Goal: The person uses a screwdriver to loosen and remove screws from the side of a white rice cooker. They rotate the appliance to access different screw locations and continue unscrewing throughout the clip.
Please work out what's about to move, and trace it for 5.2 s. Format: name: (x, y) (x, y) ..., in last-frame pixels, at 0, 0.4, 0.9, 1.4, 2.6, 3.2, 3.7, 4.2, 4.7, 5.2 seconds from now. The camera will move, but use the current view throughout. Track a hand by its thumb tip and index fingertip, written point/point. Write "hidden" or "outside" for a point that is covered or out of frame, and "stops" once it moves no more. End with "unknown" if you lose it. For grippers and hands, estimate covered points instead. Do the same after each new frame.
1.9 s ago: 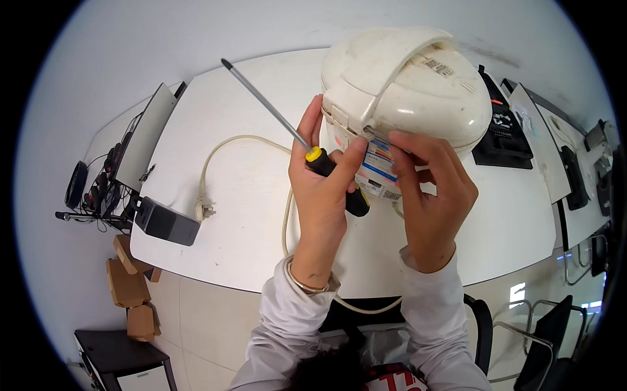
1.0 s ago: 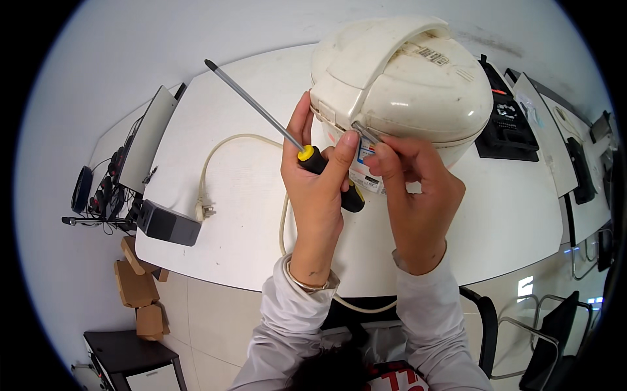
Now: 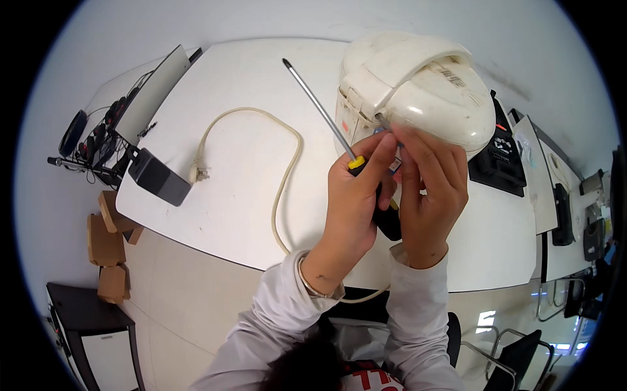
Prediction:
small metal screwdriver bit: (385, 123) (392, 130) (393, 127) (397, 132) (392, 128) (395, 128) (397, 132) (390, 126) (394, 128) (397, 131)
left hand: (382, 136)/(398, 147) (394, 129)/(395, 139) (388, 131)/(402, 132) (390, 128)/(399, 140) (385, 130)/(404, 125) (386, 128)/(406, 132) (389, 127)/(406, 127) (377, 129)/(401, 130) (383, 128)/(400, 133) (379, 125)/(397, 134)
right hand: (407, 149)/(404, 130) (404, 150)/(414, 135) (412, 147)/(411, 150) (414, 149)/(418, 148) (409, 146)/(409, 152) (403, 152)/(405, 155) (413, 143)/(415, 142) (403, 143)/(411, 150) (408, 145)/(410, 154) (407, 145)/(414, 143)

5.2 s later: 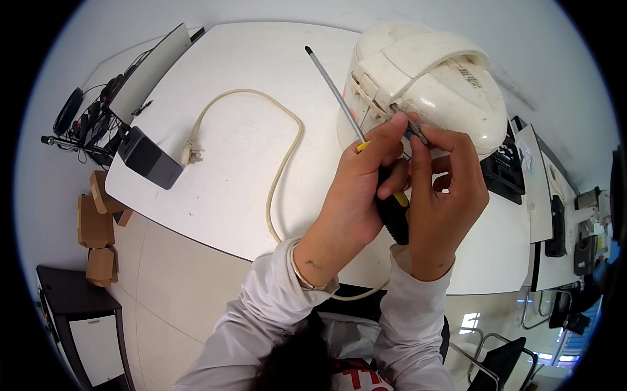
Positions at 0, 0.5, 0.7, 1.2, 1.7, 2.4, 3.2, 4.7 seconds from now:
black and yellow screwdriver: (363, 144) (364, 142) (362, 143) (362, 144) (357, 146) (299, 145) (308, 104) (416, 30)
small metal screwdriver bit: (410, 124) (412, 126) (411, 127) (411, 126) (407, 126) (516, 178) (486, 146) hidden
left hand: (392, 116)/(409, 127) (396, 119)/(412, 123) (396, 120)/(411, 122) (396, 119)/(410, 122) (395, 117)/(407, 119) (332, 134)/(332, 114) (357, 104)/(334, 83) (464, 51)/(439, 33)
right hand: (419, 140)/(428, 139) (415, 142)/(426, 141) (414, 145)/(424, 141) (414, 143)/(423, 140) (410, 144)/(420, 140) (523, 186)/(525, 185) (493, 147)/(497, 151) (478, 138)/(472, 121)

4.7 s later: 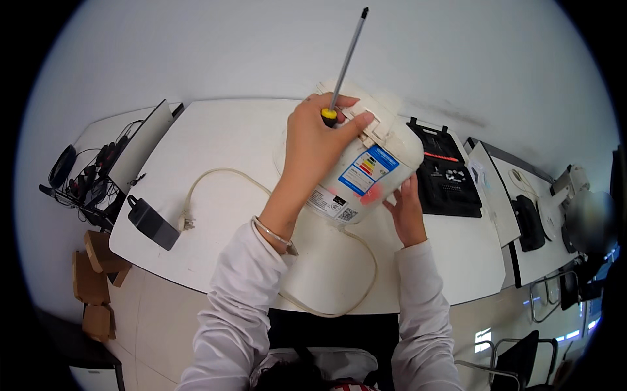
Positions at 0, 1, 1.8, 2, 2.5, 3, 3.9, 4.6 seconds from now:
white rice cooker: (355, 156) (367, 156) (365, 166) (374, 169) (361, 168) (361, 170) (363, 170) (333, 162)
black and yellow screwdriver: (330, 112) (396, 137) (285, 154) (290, 152) (297, 132) (295, 135) (296, 137) (241, 162)
left hand: (367, 118)/(350, 107) (414, 143)/(414, 129) (297, 136)/(303, 130) (314, 144)/(311, 129) (335, 135)/(316, 112) (333, 137)/(315, 116) (335, 137)/(315, 116) (259, 150)/(258, 131)
right hand: (407, 176)/(407, 162) (421, 167)/(441, 142) (410, 204)/(444, 181) (425, 216)/(453, 201) (406, 213)/(419, 201) (402, 218)/(407, 203) (420, 230)/(408, 217) (389, 202)/(411, 171)

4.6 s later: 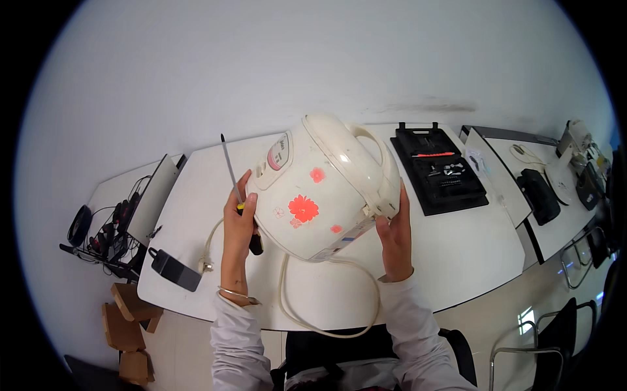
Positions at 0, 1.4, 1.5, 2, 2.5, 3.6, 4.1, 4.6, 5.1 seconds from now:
white rice cooker: (325, 188) (356, 192) stops
black and yellow screwdriver: (241, 205) (277, 234) (268, 235) (358, 313) (424, 290) (426, 286) (427, 286) (449, 257) (455, 240)
left hand: (254, 192)/(251, 174) (284, 221)/(290, 214) (269, 224)/(277, 216) (361, 295)/(382, 326) (450, 261)/(462, 275) (448, 253)/(463, 266) (451, 252)/(467, 263) (453, 240)/(470, 237) (479, 247)/(472, 231)
right hand: (380, 216)/(399, 180) (361, 233)/(383, 183) (362, 234)/(384, 183) (408, 331)/(393, 318) (481, 313)/(469, 299) (487, 309)/(476, 292) (490, 308)/(481, 289) (513, 261)/(498, 251) (508, 243)/(498, 226)

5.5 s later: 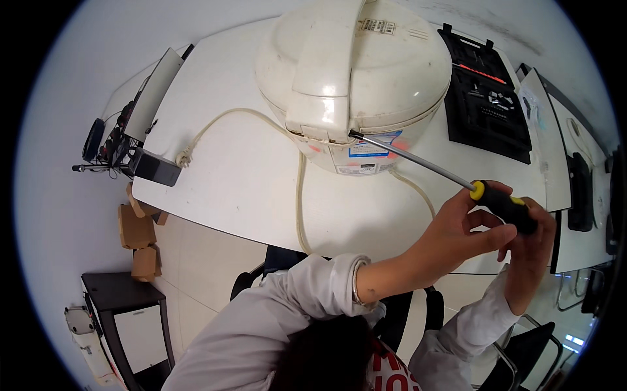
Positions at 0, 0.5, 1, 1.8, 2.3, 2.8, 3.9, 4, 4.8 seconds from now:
black and yellow screwdriver: (474, 189) (484, 196) (482, 200) (483, 192) (481, 194) (477, 190) (482, 184) (476, 179) (466, 185)
left hand: (507, 229)/(504, 192) (518, 230)/(514, 185) (514, 239)/(513, 201) (513, 222)/(509, 180) (518, 223)/(510, 196) (513, 226)/(505, 182) (510, 216)/(508, 175) (506, 214)/(504, 171) (497, 212)/(495, 171)
right hand: (525, 232)/(530, 209) (555, 245)/(529, 219) (555, 240)/(531, 214) (558, 238)/(531, 202) (530, 233)/(541, 207) (519, 235)/(532, 218) (554, 217)/(526, 198) (539, 213)/(535, 190) (538, 199)/(509, 192)

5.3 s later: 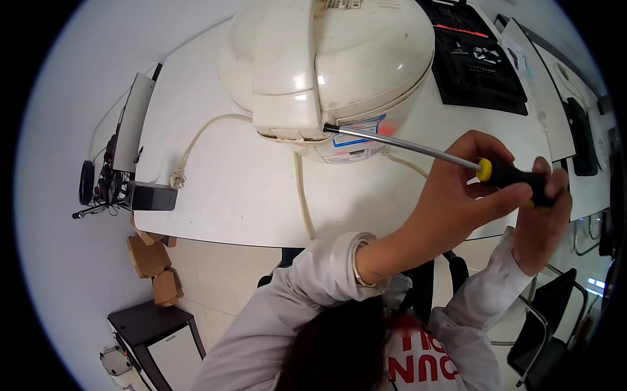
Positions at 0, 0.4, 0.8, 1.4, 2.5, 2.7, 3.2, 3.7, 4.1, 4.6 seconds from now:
black and yellow screwdriver: (480, 169) (478, 175) (471, 184) (464, 184) (436, 222) (433, 224) (432, 218) (434, 226) (433, 216) (430, 224)
left hand: (516, 196)/(503, 153) (511, 205)/(499, 149) (517, 209)/(503, 163) (498, 224)/(488, 147) (477, 245)/(470, 240) (485, 243)/(477, 226) (462, 258)/(478, 205) (478, 267)/(482, 212) (475, 262)/(480, 201) (461, 271)/(475, 196)
right hand: (555, 209)/(547, 201) (556, 192)/(534, 171) (508, 232)/(538, 207) (518, 226)/(534, 211) (478, 270)/(510, 269) (504, 284)/(523, 250) (506, 280)/(524, 241) (502, 289)/(539, 237) (503, 281)/(530, 229) (517, 287)/(526, 223)

